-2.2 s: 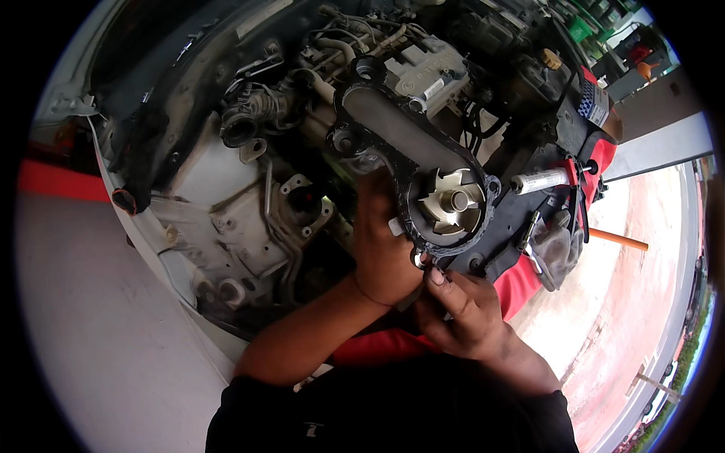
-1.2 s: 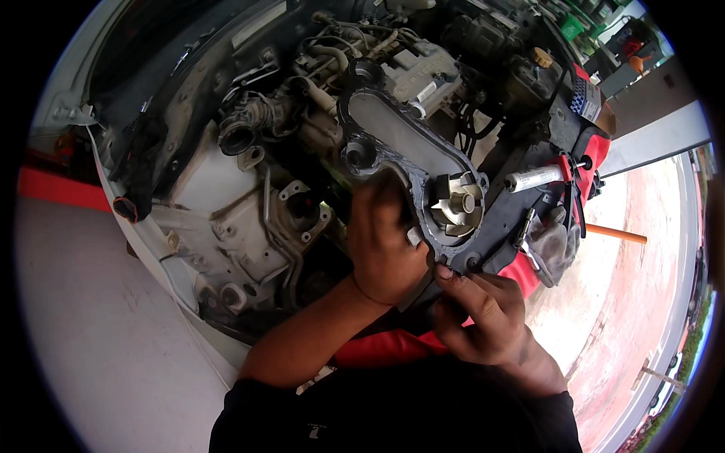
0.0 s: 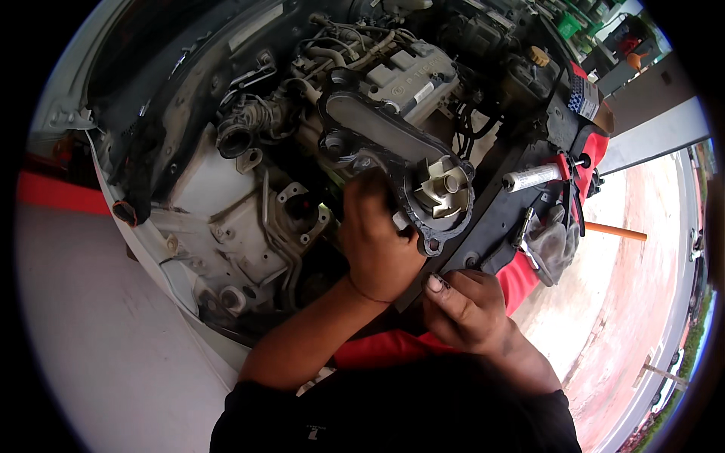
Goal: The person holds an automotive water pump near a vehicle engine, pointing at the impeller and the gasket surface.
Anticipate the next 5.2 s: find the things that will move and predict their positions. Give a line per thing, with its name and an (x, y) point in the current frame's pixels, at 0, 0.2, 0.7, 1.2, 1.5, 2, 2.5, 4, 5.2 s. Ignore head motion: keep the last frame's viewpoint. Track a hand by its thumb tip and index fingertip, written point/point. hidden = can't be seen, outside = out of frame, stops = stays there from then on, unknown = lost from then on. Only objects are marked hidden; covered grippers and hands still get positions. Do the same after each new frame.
water pump with metal impeller: (402, 159) (402, 161) (393, 157) (397, 155) (402, 152) (408, 158) (400, 162) (500, 329) (496, 347)
left hand: (427, 208)/(395, 167) (433, 220)/(419, 178) (429, 216)/(418, 176) (431, 204)/(395, 165) (415, 206)/(393, 166) (423, 208)/(399, 167) (428, 221)/(432, 187) (465, 349)/(503, 316) (447, 403)/(486, 361)
right hand: (429, 299)/(429, 261) (438, 354)/(424, 259) (441, 344)/(435, 248) (428, 290)/(445, 239) (433, 279)/(428, 239) (433, 292)/(435, 249) (423, 292)/(421, 248) (539, 350)/(584, 321) (529, 428)/(591, 360)

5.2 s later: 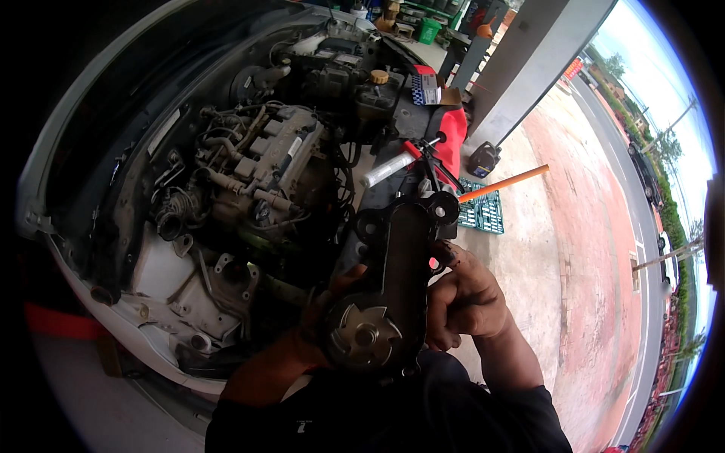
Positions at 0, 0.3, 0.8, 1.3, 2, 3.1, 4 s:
left hand: (381, 348)/(390, 300) (367, 314)/(376, 283) (364, 302)/(386, 276) (366, 326)/(377, 271) (347, 289)/(396, 275) (369, 338)/(389, 275) (369, 296)/(371, 271)
right hand: (452, 328)/(430, 236) (456, 327)/(436, 241) (444, 297)/(430, 232) (469, 271)/(456, 241) (463, 275)/(441, 255) (435, 300)/(434, 262) (434, 269)/(420, 236)

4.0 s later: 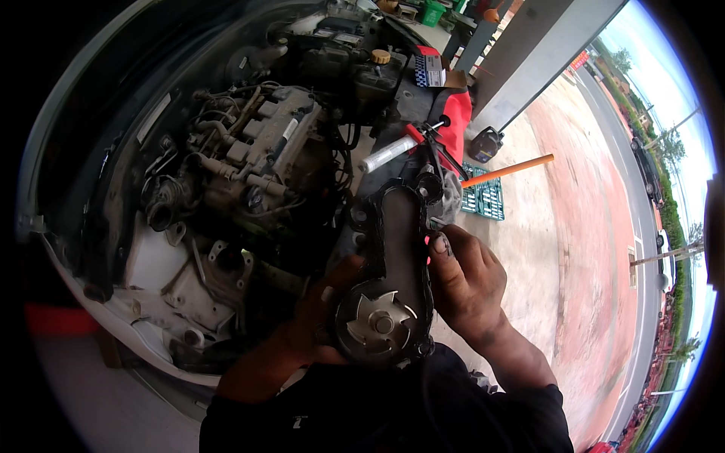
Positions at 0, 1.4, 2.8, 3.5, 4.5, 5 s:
water pump with metal impeller: (392, 276) (390, 290) (396, 289) (371, 254) (354, 289) (337, 276)
left hand: (364, 295)/(367, 263) (337, 289)/(382, 278) (361, 308)/(384, 274) (366, 286)/(366, 250) (398, 304)/(361, 289) (378, 290)/(341, 273)
right hand: (435, 265)/(421, 233) (447, 321)/(444, 235) (445, 291)/(445, 251) (472, 263)/(489, 219) (436, 165)/(445, 126) (413, 151)/(395, 109)

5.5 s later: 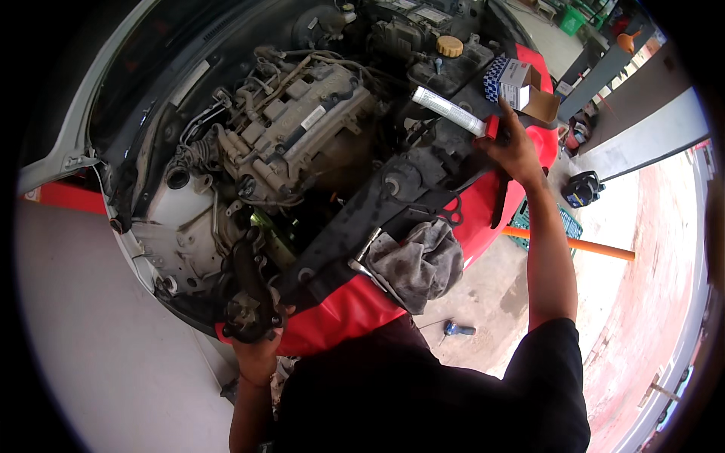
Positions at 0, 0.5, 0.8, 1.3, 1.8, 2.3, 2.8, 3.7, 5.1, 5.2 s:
water pump with metal impeller: (249, 294) (261, 285) (252, 279) (245, 268) (237, 208) (262, 229) (255, 286) (259, 313) (243, 308) (243, 307)
gray pump gasket: (431, 212) (431, 212) (421, 200) (413, 187) (336, 202) (288, 254) (263, 306) (245, 319) (259, 307) (260, 305)
left hand: (280, 326)/(259, 292) (284, 319)/(272, 288) (276, 317)/(264, 286) (260, 303)/(252, 275) (260, 253)/(252, 230) (271, 274)/(258, 220) (237, 307)/(244, 248) (229, 295)/(255, 254) (217, 296)/(238, 251) (215, 295)/(237, 250)
right hand: (483, 145)/(500, 98) (434, 196)/(420, 150) (432, 201)/(415, 153) (441, 186)/(407, 142) (321, 238)/(354, 155) (251, 304)/(294, 233) (222, 367)/(245, 249) (234, 346)/(221, 284) (260, 328)/(240, 275) (263, 325)/(241, 274)

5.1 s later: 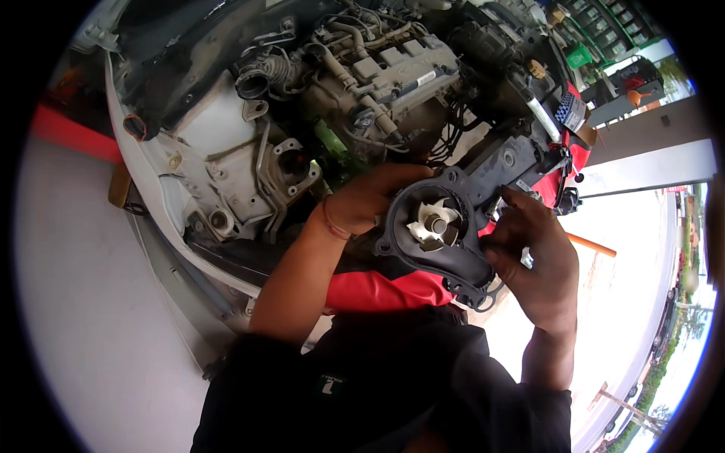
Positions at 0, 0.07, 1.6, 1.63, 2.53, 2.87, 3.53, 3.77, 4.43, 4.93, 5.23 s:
water pump with metal impeller: (444, 240) (446, 239) (436, 233) (437, 233) (448, 230) (453, 231) (482, 212) (487, 205) (487, 210) (478, 206) (474, 207)
gray pump gasket: (446, 241) (449, 240) (438, 235) (439, 235) (450, 233) (454, 233) (484, 214) (489, 207) (489, 212) (479, 208) (475, 209)
left hand: (398, 225)/(437, 174) (396, 224)/(435, 172) (374, 185)/(420, 165) (372, 186)/(420, 164) (385, 211)/(433, 162) (392, 193)/(431, 168) (440, 208)/(455, 160) (450, 212)/(454, 149) (456, 240)/(453, 156) (444, 213)/(445, 155) (454, 228)/(450, 151)
right hand: (489, 257)/(506, 193) (490, 254)/(505, 192) (470, 315)/(541, 243) (470, 315)/(541, 243) (486, 281)/(522, 214) (494, 273)/(512, 215) (518, 259)/(529, 216) (513, 251)/(519, 211) (512, 258)/(525, 214) (509, 248)/(524, 208) (504, 248)/(524, 208)

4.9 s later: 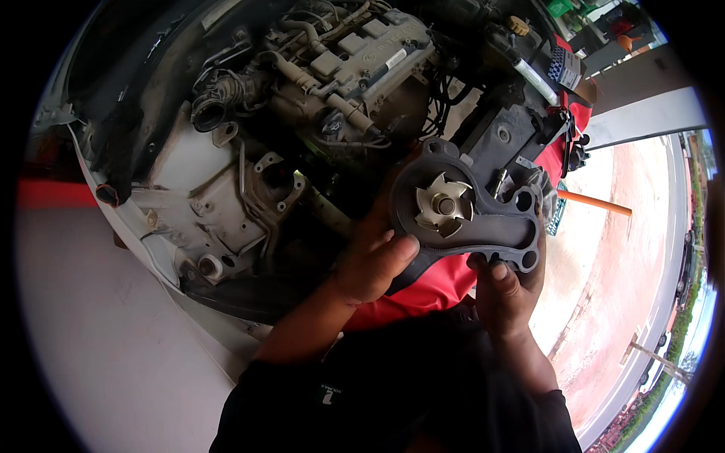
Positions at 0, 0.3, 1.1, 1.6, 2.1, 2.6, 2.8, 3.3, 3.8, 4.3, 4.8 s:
water pump with metal impeller: (464, 216) (461, 215) (463, 215) (471, 259) (471, 289) (472, 299) (470, 298) (471, 259) (451, 280) (472, 266) (463, 251)
gray pump gasket: (467, 219) (463, 218) (465, 218) (473, 262) (473, 291) (474, 301) (472, 300) (471, 262) (451, 285) (472, 270) (463, 255)
left hand: (420, 241)/(418, 157) (438, 248)/(424, 152) (443, 260)/(424, 164) (445, 282)/(452, 199) (448, 315)/(472, 226) (441, 326)/(476, 242) (441, 322)/(479, 237) (437, 255)/(459, 180) (426, 229)/(457, 203) (436, 250)/(462, 200) (432, 238)/(450, 190)
right hand: (504, 267)/(523, 200) (499, 263)/(524, 199) (497, 245)/(520, 200) (539, 273)/(550, 183) (506, 269)/(502, 202) (493, 253)/(482, 210) (491, 255)/(481, 214) (508, 211)/(500, 187) (466, 219)/(473, 191) (491, 194)/(486, 174) (480, 254)/(479, 205)

